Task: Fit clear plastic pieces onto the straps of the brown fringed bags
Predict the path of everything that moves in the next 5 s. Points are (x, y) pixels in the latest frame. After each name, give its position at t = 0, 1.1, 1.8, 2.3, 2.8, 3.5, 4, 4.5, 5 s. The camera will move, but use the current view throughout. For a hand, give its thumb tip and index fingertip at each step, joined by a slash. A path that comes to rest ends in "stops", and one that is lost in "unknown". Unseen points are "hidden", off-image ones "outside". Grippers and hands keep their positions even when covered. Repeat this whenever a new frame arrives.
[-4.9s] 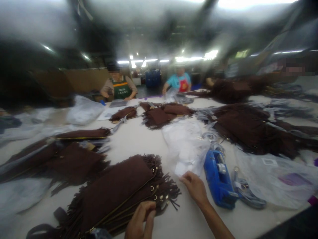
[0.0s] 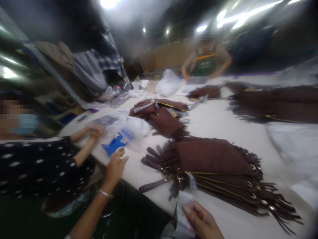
clear plastic sleeve: (184, 214) (143, 217) (147, 223) (145, 226) (148, 228) (153, 232) (156, 229) (159, 233) (160, 234)
left hand: (130, 160)/(129, 156) (149, 213)/(147, 219) (147, 221)/(148, 227) (146, 222)/(147, 227) (151, 219)/(154, 227) (156, 231)/(153, 235) (157, 228)/(158, 233) (157, 229)/(160, 236) (161, 230)/(160, 235)
right hand: (188, 209)/(183, 212) (184, 205)/(184, 201) (168, 202)/(170, 197) (164, 205)/(164, 201) (164, 204)/(167, 207) (168, 203)/(170, 206) (168, 200)/(172, 206) (169, 201)/(171, 204) (169, 202)/(173, 208)

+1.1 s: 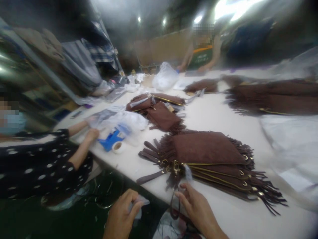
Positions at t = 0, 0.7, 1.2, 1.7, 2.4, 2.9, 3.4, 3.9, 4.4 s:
clear plastic sleeve: (141, 204) (144, 210) (143, 213) (146, 215) (150, 218) (153, 215) (156, 218) (157, 219) (160, 218)
brown fringed bag with wrist strap: (206, 149) (201, 151) stops
left hand: (146, 201)/(144, 206) (144, 208)/(146, 213) (144, 209)/(145, 214) (148, 207)/(151, 213) (153, 217)/(151, 221) (154, 214)/(155, 218) (155, 215)/(157, 221) (158, 216)/(157, 220) (161, 211)/(165, 208)
right hand: (179, 193)/(180, 189) (164, 191)/(166, 186) (160, 193)/(161, 190) (160, 192)/(163, 195) (164, 191)/(167, 194) (164, 189)/(168, 194) (165, 189)/(168, 193) (165, 190)/(170, 195) (166, 190)/(171, 196)

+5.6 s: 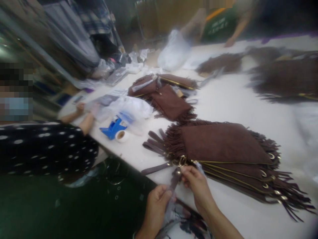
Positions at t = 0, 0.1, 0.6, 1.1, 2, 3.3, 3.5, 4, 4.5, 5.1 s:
clear plastic sleeve: (170, 204) (173, 204) (167, 194) (176, 182) (177, 174) (185, 170) (185, 170) (181, 181) (181, 183) (187, 186)
left hand: (173, 191)/(175, 193) (174, 190)/(176, 193) (173, 174)/(175, 169) (177, 167)/(182, 165) (176, 166)/(181, 165) (183, 158)/(183, 162) (183, 157)/(180, 160) (179, 169)/(178, 171) (186, 166)/(182, 168) (184, 168)/(187, 172)
right hand: (183, 168)/(183, 172) (184, 168)/(183, 172) (182, 168)/(182, 173) (187, 172)/(181, 169) (191, 168)/(183, 157) (188, 171)/(184, 171) (187, 169)/(183, 170) (191, 166)/(185, 167) (193, 171)/(188, 173) (191, 171)/(187, 173)

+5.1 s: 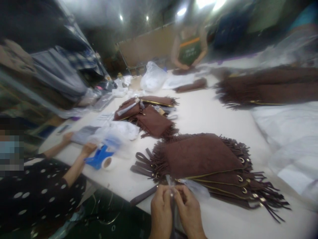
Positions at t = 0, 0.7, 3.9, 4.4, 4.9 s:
clear plastic sleeve: (173, 209) (167, 207) hidden hidden (162, 217)
brown fringed bag with wrist strap: (198, 157) (198, 158) hidden hidden (195, 163)
left hand: (168, 189)/(172, 192) (168, 187)/(165, 189) unknown
right hand: (175, 190)/(174, 193) (173, 200)/(167, 192) outside outside unknown

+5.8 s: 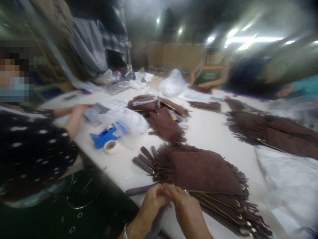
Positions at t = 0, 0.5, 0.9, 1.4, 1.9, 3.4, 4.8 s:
clear plastic sleeve: (158, 218) (163, 214) (165, 215) (164, 214) (161, 215) (164, 215) (168, 214)
left hand: (171, 200)/(168, 196) (169, 192)/(168, 198) (171, 192)/(170, 198) (171, 194)/(171, 199) (171, 195)/(169, 197) (174, 197)/(174, 200) (179, 205)/(178, 205)
right hand: (179, 200)/(164, 188) (175, 196)/(174, 187) (179, 200)/(175, 187) (178, 201)/(172, 187) (179, 202)/(170, 195) (174, 209)/(170, 199) (184, 227)/(173, 196)

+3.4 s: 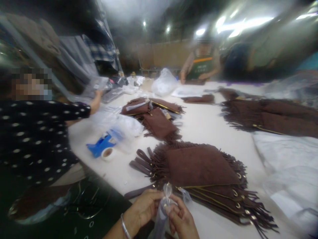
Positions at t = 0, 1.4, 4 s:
clear plastic sleeve: (162, 214) (166, 212) outside
brown fringed bag with wrist strap: (197, 167) (196, 169) outside
left hand: (168, 195)/(169, 198) (173, 202)/(173, 202) (168, 197)/(166, 199)
right hand: (168, 207)/(166, 197) (176, 222)/(166, 193) (295, 177)/(288, 176)

